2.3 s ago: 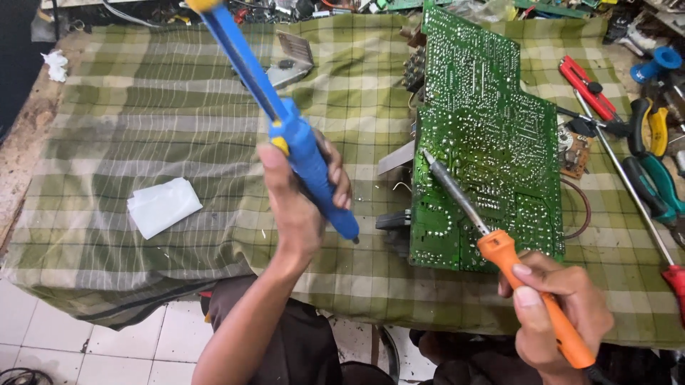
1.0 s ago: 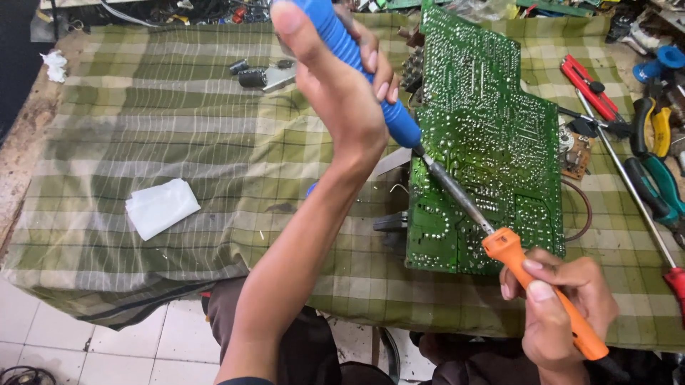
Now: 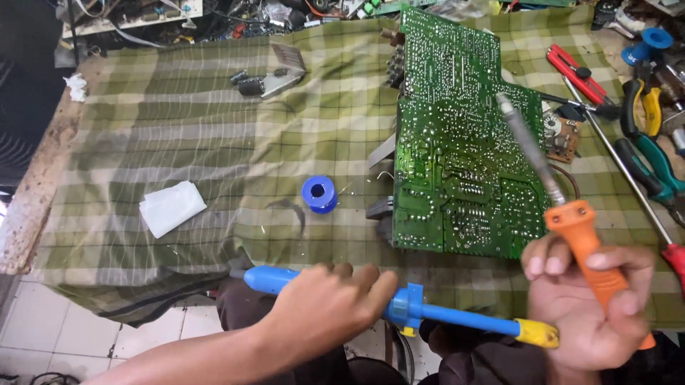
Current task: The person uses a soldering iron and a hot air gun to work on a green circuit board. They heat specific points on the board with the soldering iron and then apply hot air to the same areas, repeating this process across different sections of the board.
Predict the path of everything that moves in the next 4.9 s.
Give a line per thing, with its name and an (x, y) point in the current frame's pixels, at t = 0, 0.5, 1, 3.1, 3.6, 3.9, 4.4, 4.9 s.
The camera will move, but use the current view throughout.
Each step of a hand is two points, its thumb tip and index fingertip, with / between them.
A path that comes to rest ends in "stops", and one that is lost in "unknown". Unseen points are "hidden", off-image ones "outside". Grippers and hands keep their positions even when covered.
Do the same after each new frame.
blue and yellow desoldering pump: (405, 306) (383, 346) (306, 157) (219, 133) stops
orange-handled soldering iron: (570, 219) (451, 281) (557, 202) hidden hidden hidden (521, 168) (477, 208)
green circuit board: (467, 139) (467, 139) (467, 139) hidden hidden hidden (451, 114) (451, 128)
left hand: (372, 283)/(369, 288) (404, 326)/(390, 344) (334, 186)/(297, 180) (215, 138)/(248, 151) (215, 139)/(249, 152) stops
right hand: (623, 300)/(598, 266) (486, 352)/(478, 337) (495, 253)/(545, 238) unknown

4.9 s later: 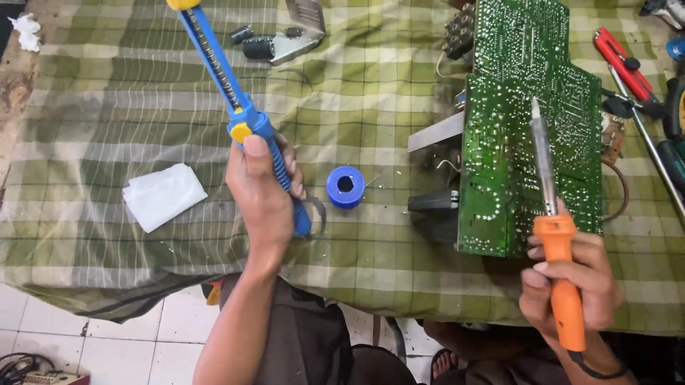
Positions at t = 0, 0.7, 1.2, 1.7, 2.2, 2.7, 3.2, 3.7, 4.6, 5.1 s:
blue and yellow desoldering pump: (249, 126) (262, 127) (259, 123) (261, 124) (257, 125) (258, 123) (261, 126) (261, 125) (268, 128) (269, 131)
orange-handled soldering iron: (554, 229) (601, 227) (596, 224) (599, 221) (593, 232) (590, 229) (588, 228) (583, 232) (583, 238) (588, 240)
left hand: (251, 142)/(280, 148) (250, 156)/(298, 156) (247, 155)/(293, 158) (248, 156)/(295, 157) (243, 155)/(292, 154) (245, 156)/(294, 154) (249, 158)/(296, 157) (248, 158)/(295, 157) (257, 160)/(300, 161) (246, 173)/(309, 158)
right hand: (533, 270)/(543, 268) (642, 270)/(632, 248) (635, 267)/(626, 248) (644, 262)/(638, 248) (630, 272)/(618, 257) (624, 273)/(614, 256) (621, 272)/(612, 256) (613, 276)/(603, 260) (604, 285)/(590, 265) (602, 286)/(592, 270)

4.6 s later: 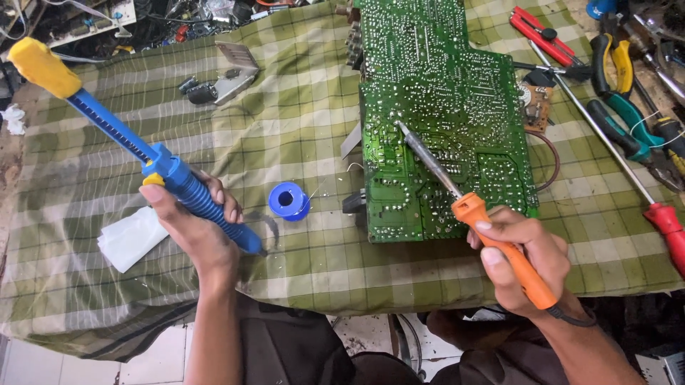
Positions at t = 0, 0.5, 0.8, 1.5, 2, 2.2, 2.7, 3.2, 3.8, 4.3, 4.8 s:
blue and yellow desoldering pump: (161, 166) (137, 170) (106, 131) outside outside outside outside outside outside outside outside
orange-handled soldering iron: (470, 210) (469, 211) (474, 212) (481, 213) (479, 213) (477, 212) (476, 210) (475, 210) (475, 210) (477, 210) (634, 166)
left hand: (145, 195)/(208, 188) (110, 207)/(196, 185) (80, 202)/(196, 156) outside outside outside outside outside outside outside outside
right hand: (489, 250)/(482, 234) (486, 251)/(479, 237) (493, 252)/(483, 237) (497, 254)/(488, 239) (495, 254)/(489, 239) (496, 253)/(488, 239) (493, 252)/(488, 241) (493, 250)/(486, 235) (494, 250)/(485, 236) (495, 252)/(486, 236) (651, 221)/(637, 194)

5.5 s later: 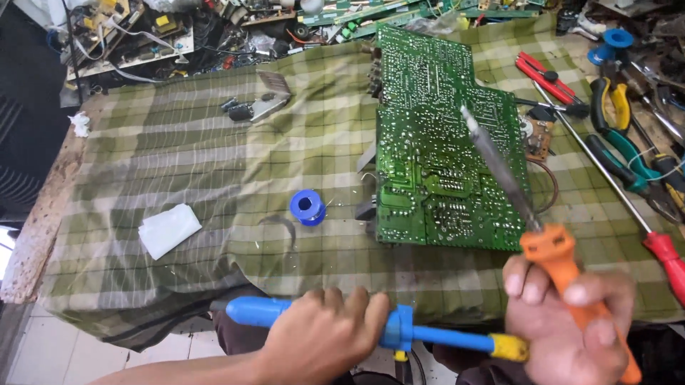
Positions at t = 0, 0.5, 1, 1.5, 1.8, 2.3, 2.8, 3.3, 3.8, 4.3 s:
blue and yellow desoldering pump: (396, 326) (422, 270) (223, 137) (247, 145) (247, 144) (251, 143) (248, 136) (260, 43) (305, 34) (319, 38)
orange-handled soldering iron: (549, 246) (577, 201) (499, 199) (477, 207) (485, 201) (490, 193) (491, 199) (484, 206) (484, 209) (496, 195)
left hand: (376, 304)/(363, 314) (402, 268)/(394, 256) (198, 150)/(260, 169) (212, 147)/(277, 172) (212, 146)/(277, 170) (215, 144)/(280, 170) (211, 138)/(276, 164) (223, 56)/(301, 65) (270, 31)/(336, 45) (281, 21)/(346, 47)
right hand: (587, 330)/(568, 298) (615, 265)/(589, 238) (523, 238)/(513, 229) (500, 237)/(491, 232) (517, 227)/(504, 222) (531, 212)/(515, 197) (524, 219)/(520, 214) (513, 233)/(513, 228) (512, 235)/(513, 231) (533, 215)/(525, 210)

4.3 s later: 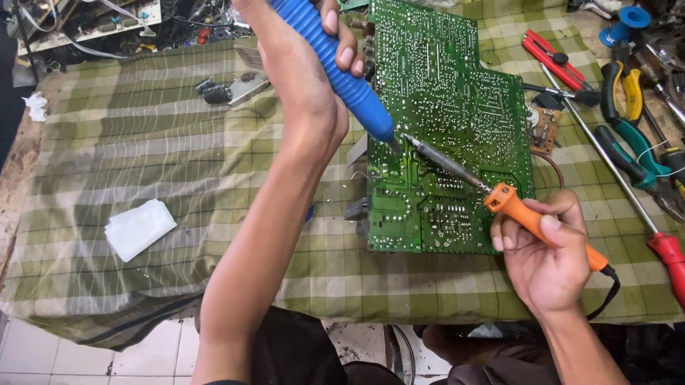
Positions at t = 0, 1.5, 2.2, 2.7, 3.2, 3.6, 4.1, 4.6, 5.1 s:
blue and yellow desoldering pump: (294, 11) (147, 149) (126, 163) (79, 177) (128, 176) (146, 180) (91, 176) (125, 168) (111, 148)
orange-handled soldering iron: (502, 199) (463, 217) (414, 232) (456, 231) (438, 234) (430, 237) (447, 245) (459, 244) (493, 236)
left hand: outside/(329, 23) (92, 191)/(225, 163) (61, 210)/(207, 181) (28, 242)/(173, 191) (67, 240)/(211, 188) (87, 241)/(229, 198) (50, 241)/(179, 192) (69, 215)/(196, 186) (60, 201)/(199, 176)
right hand: (543, 223)/(534, 217) (432, 284)/(468, 264) (392, 289)/(421, 282) (426, 283)/(456, 285) (410, 290)/(446, 287) (413, 293)/(443, 290) (433, 311)/(451, 303) (435, 302)/(466, 302) (501, 305)/(511, 289)

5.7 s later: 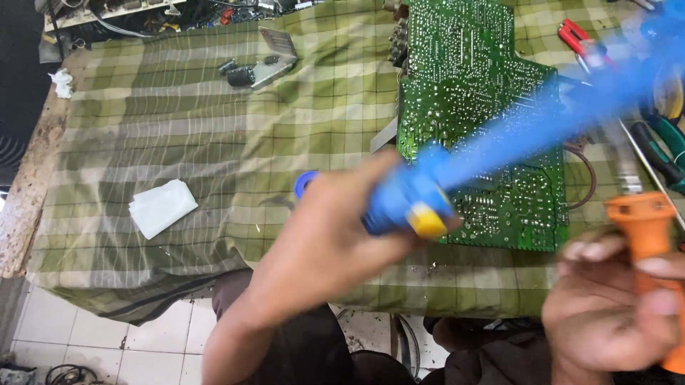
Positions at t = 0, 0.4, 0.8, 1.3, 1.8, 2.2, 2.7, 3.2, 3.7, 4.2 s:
blue and yellow desoldering pump: (415, 190) (415, 315) (410, 331) (409, 325) (417, 342) (391, 148) outside outside (279, 5) outside
orange-handled soldering iron: (640, 212) (620, 237) (611, 230) (559, 248) (505, 277) (670, 198) (536, 208) (524, 207) (522, 202) (524, 201)
left hand: (432, 249)/(418, 212) (371, 301)/(377, 299) (369, 313)/(369, 316) (373, 301)/(371, 315) (431, 323)/(411, 339) (440, 203)/(411, 178) (218, 34)/(330, 57) (232, 1)/(320, 10) (237, 0)/(326, 12) outside/(355, 7)
right hand: (668, 302)/(645, 264) outside/(660, 304) outside/(642, 297) (605, 359)/(580, 315) (531, 380)/(517, 341) outside/(677, 238) (574, 245)/(570, 229) (564, 243)/(565, 230) (564, 233)/(557, 222) (564, 230)/(557, 224)

